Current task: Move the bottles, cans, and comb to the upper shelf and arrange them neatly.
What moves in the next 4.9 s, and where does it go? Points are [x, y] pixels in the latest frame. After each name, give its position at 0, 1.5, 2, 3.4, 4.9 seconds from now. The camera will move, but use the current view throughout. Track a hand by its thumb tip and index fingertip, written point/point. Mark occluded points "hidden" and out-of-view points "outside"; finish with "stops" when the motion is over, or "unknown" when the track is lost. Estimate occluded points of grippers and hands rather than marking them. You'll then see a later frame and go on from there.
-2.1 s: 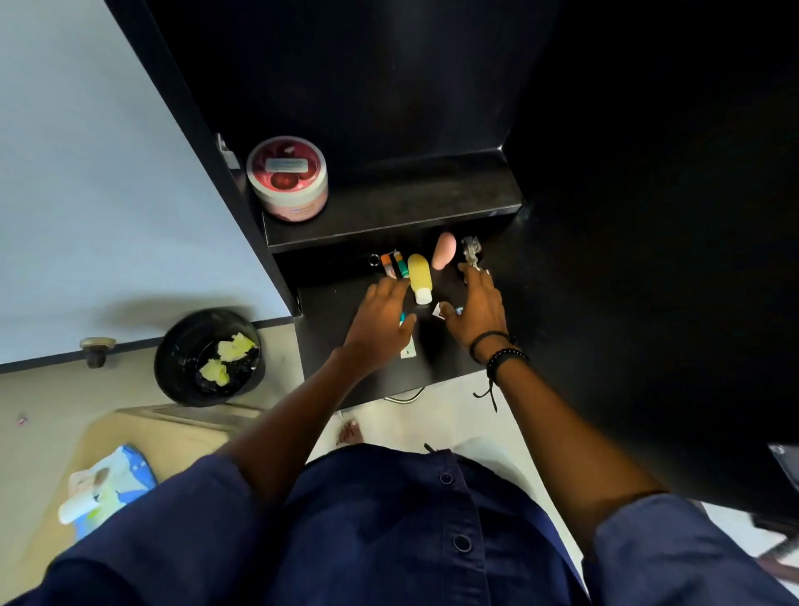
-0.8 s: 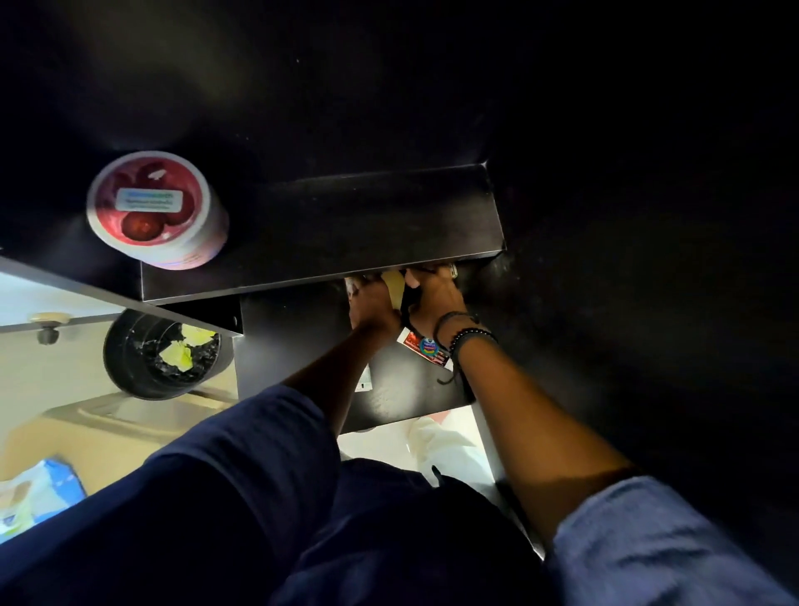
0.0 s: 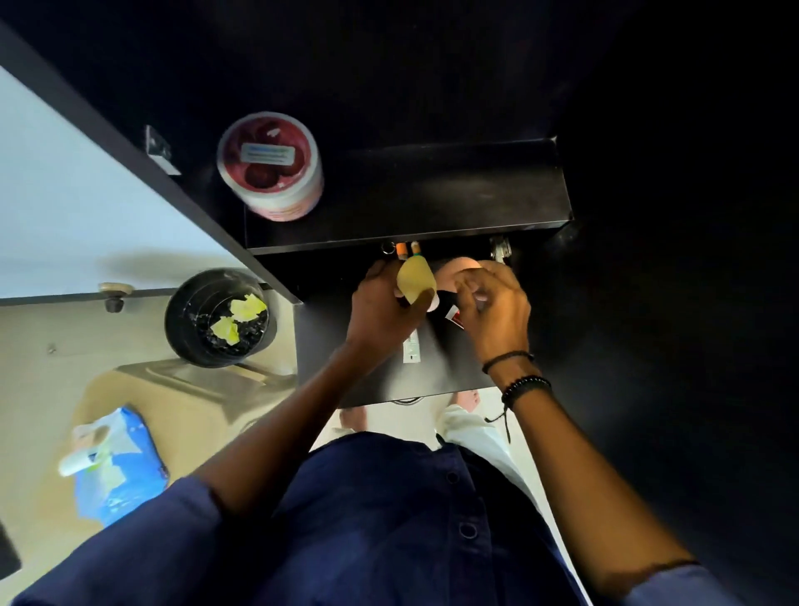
yellow squeeze bottle with white cap: [417, 281] [340, 121] [346, 124] [347, 144] [347, 144]
pink squeeze bottle: [454, 274] [380, 116] [382, 128] [392, 151] [392, 151]
white tube with teal cap: [412, 346] [412, 346] [412, 346] [411, 336] [390, 295]
red toothpaste tube: [456, 317] [456, 317] [456, 317] [464, 323] [410, 273]
left hand: [431, 292]/[413, 269] [346, 112]/[317, 98] [347, 123]/[323, 65] [417, 340]/[398, 327] [382, 309]/[379, 297]
right hand: [464, 285]/[458, 277] [390, 109]/[410, 74] [387, 130]/[413, 79] [466, 339]/[475, 317] [403, 289]/[400, 281]

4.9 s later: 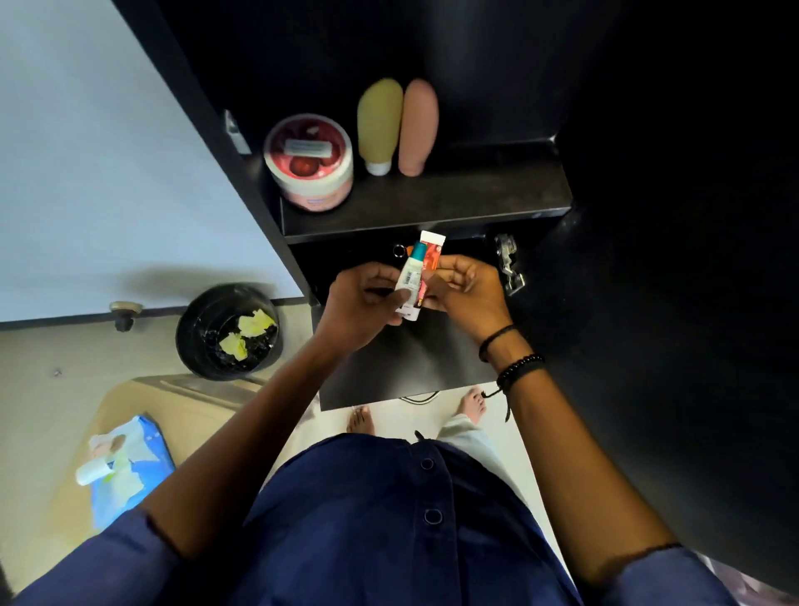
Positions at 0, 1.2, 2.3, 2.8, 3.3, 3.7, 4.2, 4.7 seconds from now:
white tube with teal cap: [411, 282] [361, 1] outside outside stops
red toothpaste tube: [429, 260] outside outside outside stops
left hand: [406, 293]/[402, 282] outside outside outside [440, 288]/[451, 240] [427, 336]/[423, 291] [421, 301]/[430, 267] [412, 291]/[409, 275]
right hand: [425, 273]/[421, 267] [378, 2]/outside outside outside [496, 251]/[506, 216] [474, 334]/[489, 293] [446, 295]/[441, 265] [434, 287]/[434, 275]

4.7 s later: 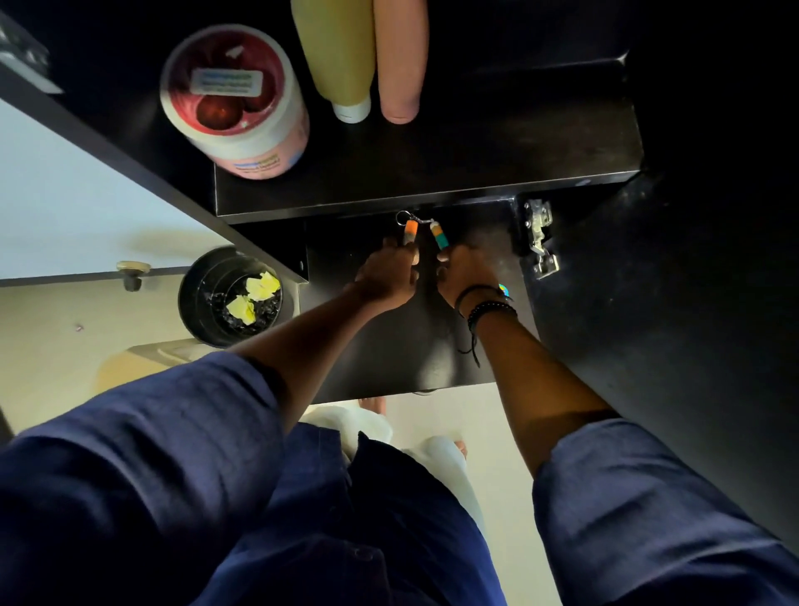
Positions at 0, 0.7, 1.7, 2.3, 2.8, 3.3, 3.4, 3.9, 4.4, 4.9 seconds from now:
orange-capped lip balm stick: [409, 236] [400, 283] hidden hidden hidden hidden hidden hidden hidden hidden
green lip balm with key ring: [439, 237] [451, 264] hidden hidden hidden hidden hidden hidden hidden hidden
left hand: [415, 272]/[414, 251] [382, 311]/[383, 287] unknown
right hand: [443, 266]/[445, 251] [448, 282]/[450, 272] unknown

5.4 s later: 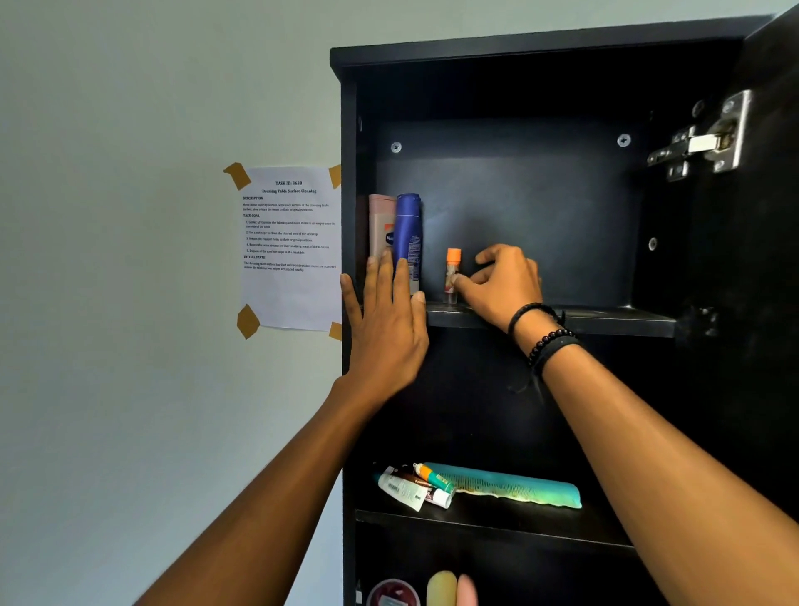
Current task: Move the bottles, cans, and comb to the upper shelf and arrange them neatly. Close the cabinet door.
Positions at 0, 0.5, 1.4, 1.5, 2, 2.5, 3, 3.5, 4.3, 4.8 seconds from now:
black cabinet door: [749, 312] [749, 312] [749, 312] [749, 312] [749, 312] [749, 312] [749, 312] [749, 312] outside outside
left hand: [418, 294]/[402, 255] [450, 412]/[436, 360] outside outside outside outside outside outside outside outside
right hand: [450, 275]/[476, 261] [487, 378]/[496, 350] outside outside outside outside outside outside outside outside

